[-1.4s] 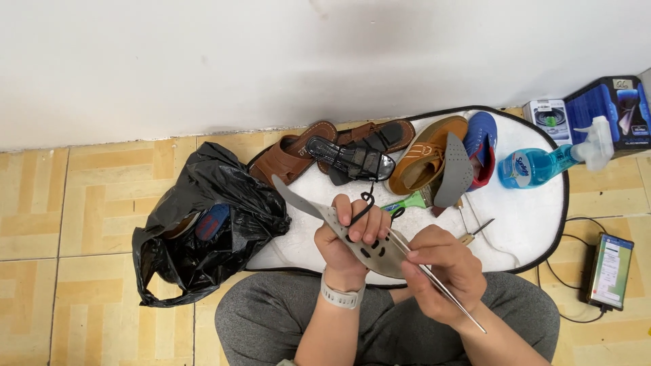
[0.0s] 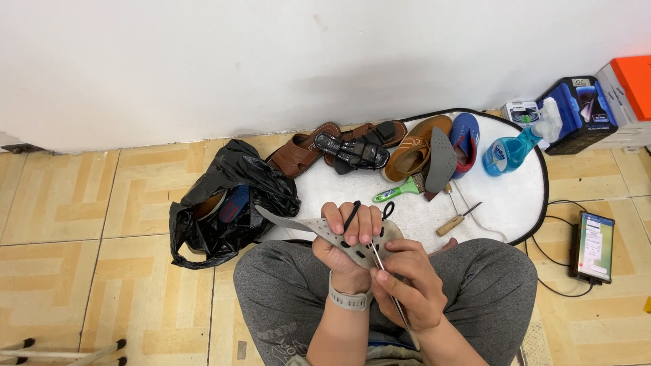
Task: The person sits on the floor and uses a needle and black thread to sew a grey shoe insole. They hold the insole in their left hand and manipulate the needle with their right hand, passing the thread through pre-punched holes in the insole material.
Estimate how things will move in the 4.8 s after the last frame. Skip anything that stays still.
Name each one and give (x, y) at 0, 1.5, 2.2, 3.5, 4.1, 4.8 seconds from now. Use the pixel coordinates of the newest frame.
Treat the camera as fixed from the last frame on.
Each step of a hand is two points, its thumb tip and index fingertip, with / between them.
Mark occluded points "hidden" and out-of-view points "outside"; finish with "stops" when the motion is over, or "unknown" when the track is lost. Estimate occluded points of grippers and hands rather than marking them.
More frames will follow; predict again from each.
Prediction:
grey perforated insole: (331, 234) (326, 236) (326, 235) (335, 148) (341, 159) (345, 171)
metal tweezers: (395, 296) (394, 296) (389, 293) (439, 143) (448, 143) (434, 163)
black lace: (354, 216) (349, 219) (350, 219) (351, 174) (355, 183) (357, 194)
left hand: (340, 227)/(337, 233) (339, 228)/(336, 234) (340, 228)/(338, 234) (348, 165)/(354, 161) (352, 174)/(357, 174) (354, 183)/(359, 181)
right hand: (373, 274)/(377, 276) (373, 275)/(378, 276) (369, 272)/(372, 276) (422, 149)/(410, 150) (439, 152)/(417, 144) (429, 167)/(413, 165)

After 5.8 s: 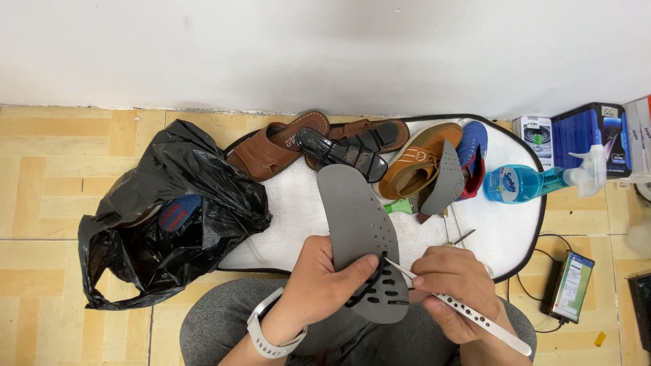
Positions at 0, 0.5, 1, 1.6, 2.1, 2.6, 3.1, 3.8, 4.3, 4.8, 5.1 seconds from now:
metal tweezers: (456, 305) (463, 308) (462, 299) (457, 310) (453, 315) (448, 320) (459, 302) (453, 318) (458, 301) (447, 315) (447, 319)
right hand: (423, 299)/(415, 287) (429, 302)/(418, 285) (431, 295)/(420, 280) (424, 304)/(412, 287) (420, 306)/(408, 289) (415, 312)/(405, 295) (430, 300)/(415, 285) (419, 309)/(410, 292) (429, 298)/(415, 283) (416, 308)/(405, 289) (411, 309)/(406, 289)

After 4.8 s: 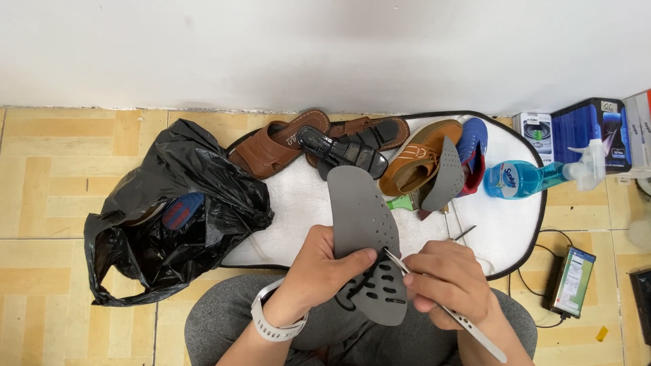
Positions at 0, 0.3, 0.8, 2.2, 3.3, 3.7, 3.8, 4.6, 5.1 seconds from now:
grey perforated insole: (365, 242) (367, 242) (364, 240) (351, 211) (353, 214) (355, 212) (354, 212) (359, 214) (359, 219)
metal tweezers: (446, 307) (445, 311) (458, 293) (470, 257) (451, 237) (453, 232) (451, 232) (450, 225) (473, 236)
black lace: (364, 277) (364, 279) (364, 278) (376, 242) (378, 246) (381, 245) (380, 245) (384, 249) (377, 253)
left hand: (370, 257)/(369, 262) (371, 258)/(367, 267) (369, 256)/(369, 260) (367, 242)/(367, 251) (371, 244)/(368, 254) stops
right hand: (414, 300)/(404, 282) (410, 301)/(405, 282) (428, 286)/(415, 272) (446, 248)/(432, 238) (443, 230)/(416, 225) (446, 225)/(421, 224) (445, 225)/(419, 225) (447, 219)/(421, 222) (464, 228)/(439, 227)

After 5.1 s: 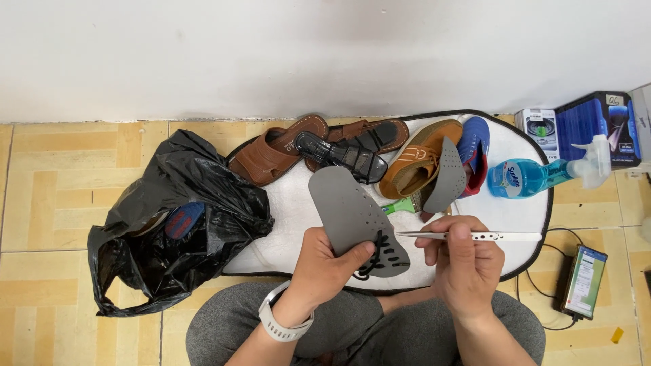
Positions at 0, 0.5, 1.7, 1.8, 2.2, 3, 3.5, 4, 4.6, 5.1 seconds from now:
grey perforated insole: (355, 222) (353, 218) (358, 219) (353, 222) (359, 247) stops
metal tweezers: (469, 236) (449, 240) (449, 233) (447, 240) (456, 294) (436, 311) (443, 306) (446, 306) (436, 313) (436, 312)
black lace: (374, 255) (374, 254) (377, 256) (369, 259) (358, 279) stops
left hand: (368, 248)/(367, 254) (367, 248)/(368, 255) (367, 251)/(364, 260) (364, 249)/(364, 254) (362, 257)/(365, 252) (362, 259)/(360, 263) (364, 259)/(362, 260) (364, 261)/(367, 260) (363, 259)/(366, 258) (364, 263)/(358, 271)
right hand: (460, 228)/(436, 227) (438, 234)/(414, 231) (439, 228)/(414, 228) (442, 233)/(419, 231) (426, 295)/(416, 278) (400, 303)/(395, 285) (410, 301)/(398, 283) (416, 303)/(404, 281) (407, 309)/(396, 282) (407, 307)/(396, 282)

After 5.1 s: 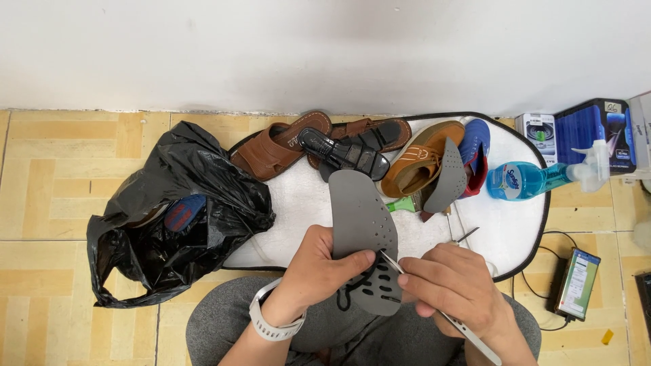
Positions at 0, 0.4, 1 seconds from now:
right hand: (413, 304)/(401, 279) (422, 300)/(408, 281) (426, 305)/(411, 283)

